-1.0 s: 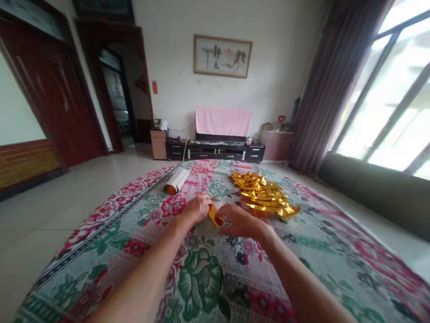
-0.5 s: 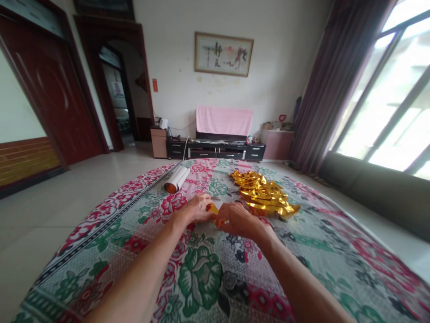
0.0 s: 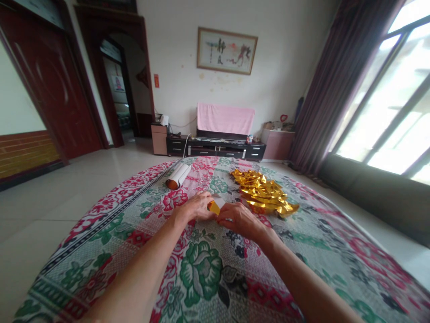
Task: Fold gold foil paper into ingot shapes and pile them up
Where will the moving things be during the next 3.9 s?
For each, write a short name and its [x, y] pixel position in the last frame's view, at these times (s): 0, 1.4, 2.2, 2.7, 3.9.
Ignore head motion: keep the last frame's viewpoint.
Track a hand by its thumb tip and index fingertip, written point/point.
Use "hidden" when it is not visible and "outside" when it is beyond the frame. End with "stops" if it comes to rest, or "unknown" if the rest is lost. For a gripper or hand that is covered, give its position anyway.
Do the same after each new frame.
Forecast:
right hand: [220, 222]/[218, 224] [222, 219]/[222, 222] [225, 219]/[223, 221] [225, 219]/[223, 222] [234, 223]/[227, 225]

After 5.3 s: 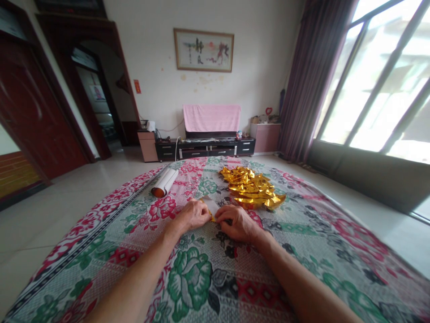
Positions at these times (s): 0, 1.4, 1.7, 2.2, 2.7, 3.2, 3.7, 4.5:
right hand: [225, 224]/[216, 227] [224, 225]/[211, 224] [224, 226]/[211, 225] [223, 227]/[213, 228] [222, 225]/[214, 227] [216, 226]/[207, 224] [217, 226]/[207, 224] [223, 225]/[214, 227]

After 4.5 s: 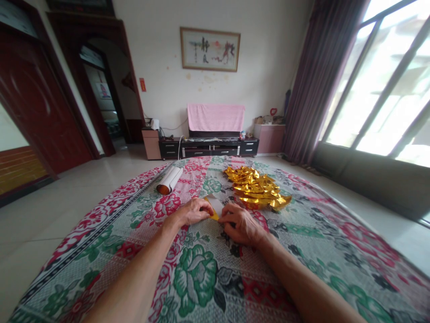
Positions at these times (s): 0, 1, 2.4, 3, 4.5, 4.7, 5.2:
right hand: [228, 225]/[219, 226] [220, 223]/[219, 224] [219, 215]/[214, 213] [217, 215]/[215, 219] [219, 215]/[216, 218] [222, 214]/[216, 218] [238, 201]/[230, 201]

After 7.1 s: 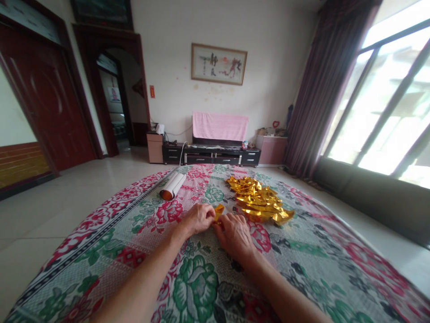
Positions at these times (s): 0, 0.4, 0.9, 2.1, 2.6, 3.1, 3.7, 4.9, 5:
gold foil paper sheet: [218, 214] [219, 213] [215, 221] [214, 214] [216, 218] [214, 222] stops
left hand: [211, 218]/[215, 217] [214, 213]/[220, 212] [206, 213]/[211, 213] [199, 212]/[204, 210] [204, 217]/[208, 220] [203, 218]/[208, 220] [205, 223]/[202, 211] unknown
right hand: [216, 224]/[219, 225] [219, 225]/[219, 225] [228, 221]/[223, 221] [231, 224]/[224, 221] [232, 222]/[225, 217] [227, 224]/[222, 226] [227, 223]/[226, 216] [228, 227]/[221, 228] [228, 228]/[221, 228]

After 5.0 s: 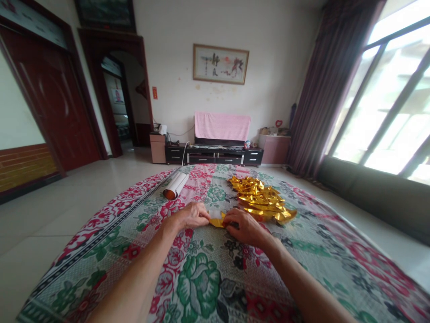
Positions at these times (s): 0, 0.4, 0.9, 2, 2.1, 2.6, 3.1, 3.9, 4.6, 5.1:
gold foil paper sheet: [216, 221] [216, 216] [216, 214] [216, 214] [216, 213] [217, 213] stops
left hand: [207, 222]/[211, 223] [206, 217]/[212, 219] [207, 211]/[212, 211] [209, 213]/[211, 216] [209, 211]/[211, 216] [212, 207]/[212, 211] [213, 207]/[212, 213] [213, 209]/[217, 208] [217, 212]/[222, 212] [216, 213]/[221, 213]
right hand: [230, 227]/[223, 226] [229, 222]/[224, 225] [227, 214]/[224, 215] [225, 218]/[224, 219] [226, 215]/[224, 219] [228, 211]/[225, 212] [228, 208]/[228, 204] [229, 210]/[227, 210] [225, 215]/[218, 215] [225, 217]/[220, 218]

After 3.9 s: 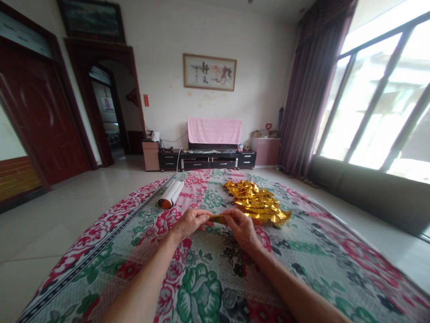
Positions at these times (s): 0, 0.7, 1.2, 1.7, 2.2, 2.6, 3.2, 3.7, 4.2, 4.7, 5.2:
gold foil paper sheet: [217, 219] [216, 221] [217, 221] [214, 216] [217, 208] [213, 216] [217, 222] [215, 226] [212, 229] [212, 229] [216, 225]
left hand: [210, 216]/[214, 215] [214, 219]/[219, 219] [214, 220]/[219, 219] [215, 212]/[212, 200] [220, 211]/[217, 212] [212, 213]/[215, 213] [214, 219]/[220, 219] [214, 222]/[218, 220] stops
right hand: [226, 216]/[224, 216] [222, 222]/[215, 222] [222, 223]/[218, 225] [222, 218]/[220, 226] [222, 220]/[218, 220] [227, 216]/[225, 205] [223, 218]/[221, 214] [221, 222]/[217, 220] [220, 225]/[216, 223] [221, 225]/[216, 225] [223, 224]/[221, 225]

